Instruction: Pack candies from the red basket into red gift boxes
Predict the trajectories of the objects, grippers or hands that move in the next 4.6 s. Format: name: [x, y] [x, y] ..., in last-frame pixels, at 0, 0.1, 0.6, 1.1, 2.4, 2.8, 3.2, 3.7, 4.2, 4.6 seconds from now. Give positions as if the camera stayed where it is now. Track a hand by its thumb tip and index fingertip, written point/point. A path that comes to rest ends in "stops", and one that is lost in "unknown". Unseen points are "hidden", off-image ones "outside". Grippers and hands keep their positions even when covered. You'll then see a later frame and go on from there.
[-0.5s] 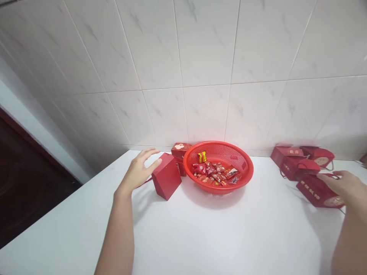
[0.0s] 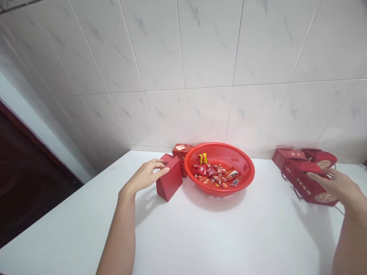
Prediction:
red gift box with oval window: [170, 179] [171, 179] [171, 198] [170, 203] [223, 222] [222, 209] [223, 204] [230, 208] [230, 211] [230, 211]
left hand: [171, 167]/[169, 173] [174, 172]/[172, 176] [185, 174]/[185, 172] [186, 186]/[185, 190] [216, 197]/[221, 201] [218, 210]/[225, 203] [216, 198]/[215, 194] [217, 192]/[224, 184] [211, 190]/[216, 173] [215, 194]/[217, 179]
right hand: [306, 169]/[314, 172] [305, 165]/[311, 167] [252, 206]/[242, 189] [251, 233]/[234, 206] [237, 201]/[252, 215] [239, 199]/[249, 209] [228, 190]/[237, 200] [239, 167]/[236, 174] [227, 170]/[227, 167] [226, 190]/[226, 179]

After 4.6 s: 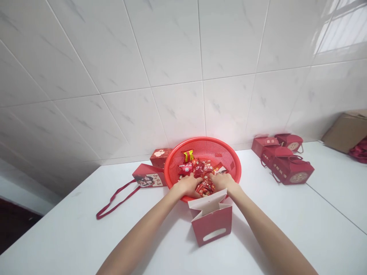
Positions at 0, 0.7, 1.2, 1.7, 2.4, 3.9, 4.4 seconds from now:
left hand: [201, 198]/[202, 181] [204, 200]/[201, 184] [208, 190]/[204, 172] [207, 177]/[206, 176] [199, 167]/[202, 166] [200, 179]/[199, 164] [204, 180]/[203, 168]
right hand: [212, 191]/[210, 179] [210, 190]/[204, 180] [209, 179]/[201, 173] [208, 167]/[207, 166] [203, 172]/[205, 167] [212, 172]/[214, 159] [211, 170]/[213, 161]

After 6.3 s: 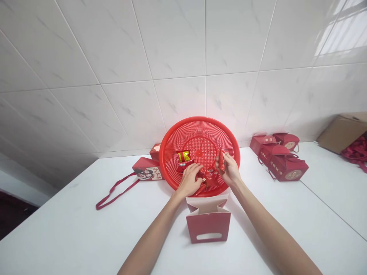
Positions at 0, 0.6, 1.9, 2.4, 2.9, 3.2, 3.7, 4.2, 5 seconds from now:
red snack packet with gold print: [221, 161] [220, 164] [216, 160] [218, 160] [217, 159] [215, 160] [216, 159] [218, 160] [213, 163]
left hand: [198, 178]/[204, 168] [203, 181]/[205, 175] [196, 163]/[196, 171] [199, 172]/[202, 169] [201, 176]/[202, 174] [201, 169]/[199, 169] [197, 175]/[201, 165] [197, 180]/[197, 162] [200, 167]/[199, 163]
right hand: [220, 152]/[223, 156] [217, 154]/[218, 157] [215, 160]/[220, 156] [217, 156]/[219, 154] [215, 161]/[218, 157] [211, 161]/[213, 155] [209, 161]/[213, 156] [211, 161]/[214, 157] [206, 164]/[209, 161]

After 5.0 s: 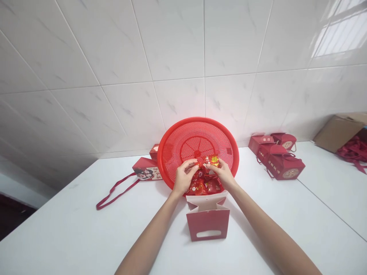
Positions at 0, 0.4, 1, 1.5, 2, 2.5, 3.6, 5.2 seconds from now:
red gift box with oval window: [208, 220] [208, 220] [208, 220] [210, 219] [207, 211] [206, 200] [207, 202] [207, 197]
red snack packet with gold print: [212, 162] [211, 157] [218, 167] [233, 170] [229, 171] [218, 168] [206, 188] hidden
small red wrapped candies: [198, 163] [199, 163] [199, 178] [204, 199] hidden hidden hidden hidden
left hand: [199, 167]/[199, 163] [204, 171]/[204, 168] [212, 188]/[214, 179] [205, 205]/[213, 208] [198, 194]/[205, 194] [201, 194]/[204, 180] [200, 198]/[204, 177] [200, 191]/[204, 172]
right hand: [206, 163]/[208, 160] [207, 161]/[207, 155] [210, 181]/[209, 163] [225, 182]/[226, 168] [220, 186]/[221, 173] [210, 178]/[215, 173] [209, 190]/[201, 192] unknown

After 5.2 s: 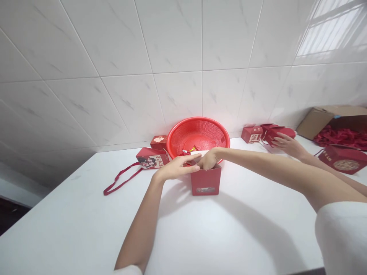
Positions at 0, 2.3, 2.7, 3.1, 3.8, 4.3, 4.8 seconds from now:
red gift box with oval window: [206, 178] [207, 195] [214, 184] [220, 176] stops
red snack packet with gold print: hidden [206, 207] [211, 195] hidden hidden hidden hidden
left hand: [202, 168]/[204, 155] [203, 176]/[207, 169] [207, 175]/[212, 162] [208, 174]/[215, 166] [211, 171]/[217, 156] stops

